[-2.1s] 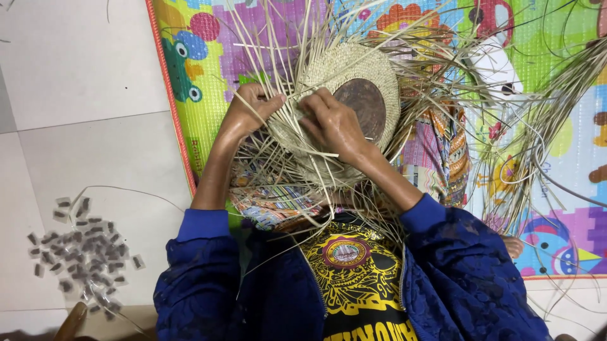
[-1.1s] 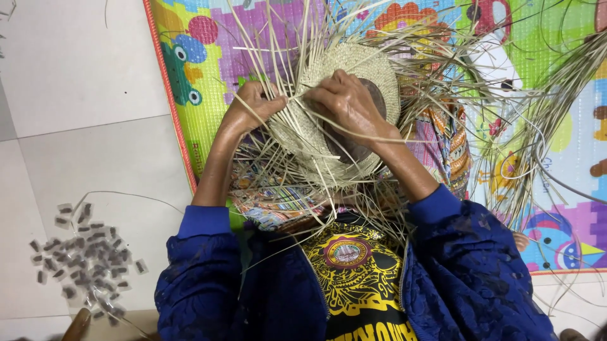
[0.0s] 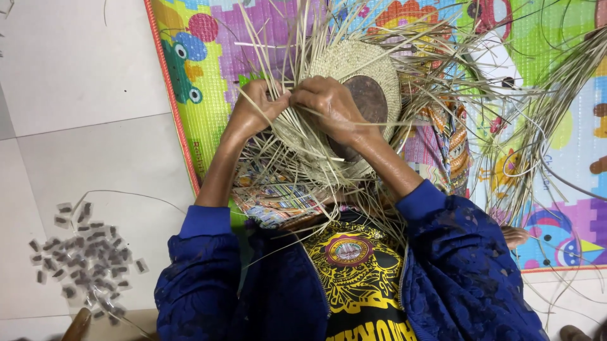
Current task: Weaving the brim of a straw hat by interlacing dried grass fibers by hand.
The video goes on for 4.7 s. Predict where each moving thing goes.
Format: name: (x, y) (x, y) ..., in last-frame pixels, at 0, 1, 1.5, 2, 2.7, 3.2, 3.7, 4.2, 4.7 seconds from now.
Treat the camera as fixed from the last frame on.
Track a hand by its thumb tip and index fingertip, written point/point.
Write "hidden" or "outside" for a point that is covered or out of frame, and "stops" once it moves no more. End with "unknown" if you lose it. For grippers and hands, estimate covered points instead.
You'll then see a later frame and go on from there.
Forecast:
left hand: (288, 94)/(284, 92) (292, 88)/(273, 102) (288, 90)/(277, 104) (285, 91)/(275, 98) (295, 87)/(282, 98) (274, 95)/(274, 95) (274, 99)/(270, 92) (280, 104)/(275, 93) (275, 105)/(275, 94)
right hand: (295, 104)/(292, 103) (298, 114)/(310, 117) (335, 131)/(338, 126) (370, 133)/(375, 145) (343, 117)/(348, 121) (303, 116)/(301, 112) (305, 121)/(301, 115) (293, 99)/(289, 96) (287, 113)/(285, 105)

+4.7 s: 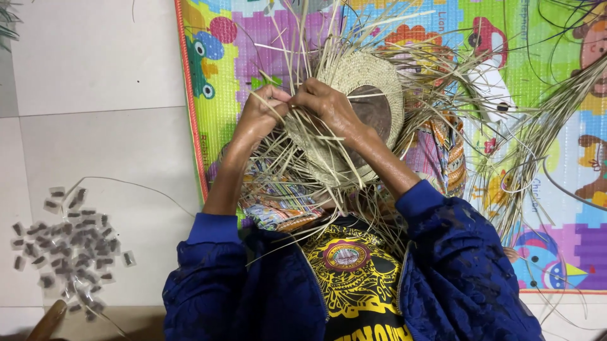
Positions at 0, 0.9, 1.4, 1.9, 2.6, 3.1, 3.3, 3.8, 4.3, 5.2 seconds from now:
left hand: (286, 106)/(287, 96) (287, 109)/(288, 99) (287, 102)/(286, 93) (290, 107)/(293, 96) (290, 100)/(291, 102) (293, 102)/(295, 104) (296, 101)/(294, 99) (294, 100)/(290, 104) (296, 101)/(290, 105) (300, 101)/(295, 102)
right hand: (296, 115)/(296, 107) (293, 103)/(295, 86) (299, 115)/(298, 107) (294, 98)/(300, 86) (303, 114)/(304, 110) (298, 91)/(295, 87) (301, 96)/(305, 87) (305, 108)/(306, 101) (312, 68)/(314, 65) (303, 122)/(305, 112)

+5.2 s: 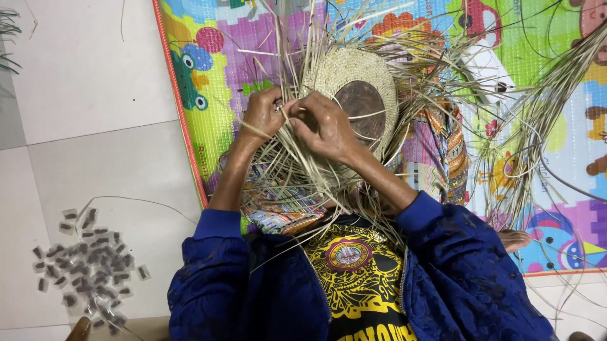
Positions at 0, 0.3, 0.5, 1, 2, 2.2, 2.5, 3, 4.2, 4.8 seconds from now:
left hand: (290, 103)/(286, 104) (274, 73)/(273, 98) (237, 46)/(265, 69) (280, 103)/(273, 97) (255, 104)/(251, 102) (276, 120)/(281, 115) (276, 123)/(284, 116) (267, 102)/(260, 103) (284, 114)/(284, 109) (286, 111)/(285, 113)
right hand: (294, 123)/(295, 113) (278, 151)/(282, 148) (281, 154)/(287, 154) (282, 150)/(283, 144) (294, 133)/(282, 132) (297, 133)/(281, 131) (302, 127)/(290, 124) (292, 142)/(295, 129) (298, 104)/(291, 88) (300, 95)/(303, 91)

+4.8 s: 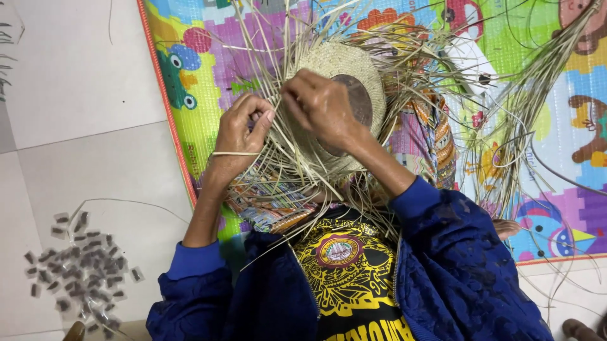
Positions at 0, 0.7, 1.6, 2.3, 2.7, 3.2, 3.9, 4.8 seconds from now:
partly woven straw hat: (331, 108) (318, 107) stops
long dried grass strand: hidden (283, 67) (296, 81) (355, 16) (349, 23) (334, 30) (336, 33) (325, 91)
left hand: (272, 111)/(271, 113) (81, 140)/(81, 146) (211, 84)/(207, 88) (267, 110)/(266, 113) (224, 75)/(220, 67) (215, 74)/(214, 65) (247, 130)/(245, 129) (214, 85)/(214, 86)
right hand: (287, 94)/(289, 91) outside (337, 79)/(334, 78) (393, 53)/(389, 52) (382, 60)/(385, 61) (365, 65)/(366, 64) (375, 65)/(370, 66) (348, 83)/(344, 84)

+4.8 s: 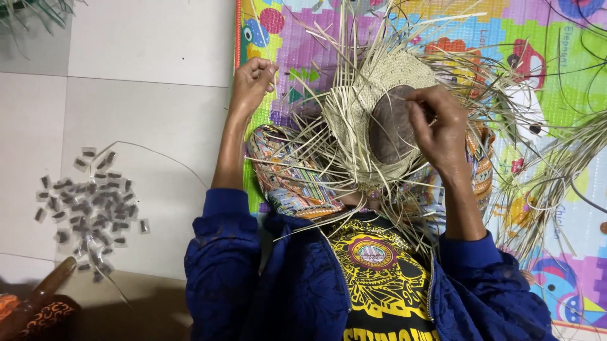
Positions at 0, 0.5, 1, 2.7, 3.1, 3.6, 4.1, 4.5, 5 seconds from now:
long dried grass strand: (387, 104) (414, 132) (371, 119) hidden hidden (305, 128) (312, 128) (337, 121) (369, 111)
left hand: (275, 69)/(275, 71) (330, 129)/(334, 128) (327, 132)/(331, 132) (235, 104)/(241, 106) (245, 154)/(244, 152) (293, 134)/(301, 132) (310, 139)/(316, 139) (312, 161)/(312, 163) (282, 184)/(287, 180)
right hand: (412, 103)/(408, 103) (348, 132)/(348, 129) (397, 119)/(401, 116) (389, 19)/outside (381, 60)/(388, 32) (318, 131)/(314, 119) (315, 127)/(318, 122) (373, 82)/(371, 80) (463, 55)/(462, 54)

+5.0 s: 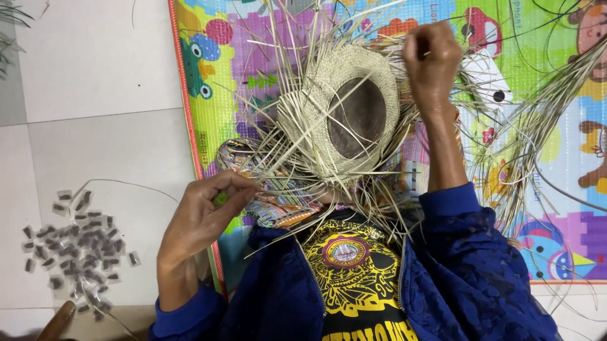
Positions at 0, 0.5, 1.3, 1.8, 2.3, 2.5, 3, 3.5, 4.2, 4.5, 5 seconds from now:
partly woven straw hat: (340, 111) (340, 111) (344, 113) (346, 112) stops
long dried grass strand: (332, 109) (297, 83) (305, 97) hidden hidden hidden hidden hidden (360, 76) (352, 77) (354, 83)
left hand: (253, 198)/(258, 194) (281, 76)/(287, 72) (235, 59)/(272, 73) (290, 102)/(285, 103) (277, 111)/(277, 110) (269, 115)/(268, 116) (257, 115)/(260, 115) (289, 97)/(286, 100) (289, 97)/(288, 98) stops
right hand: (420, 34)/(417, 34) (305, 83)/(304, 96) (307, 107)/(308, 100) (304, 99)/(307, 98) (304, 97)/(307, 97) (305, 98)/(307, 97) (306, 97)/(307, 98) (310, 99)/(307, 100) (454, 46)/(446, 45) (371, 78)/(370, 77) (311, 117)/(307, 112)

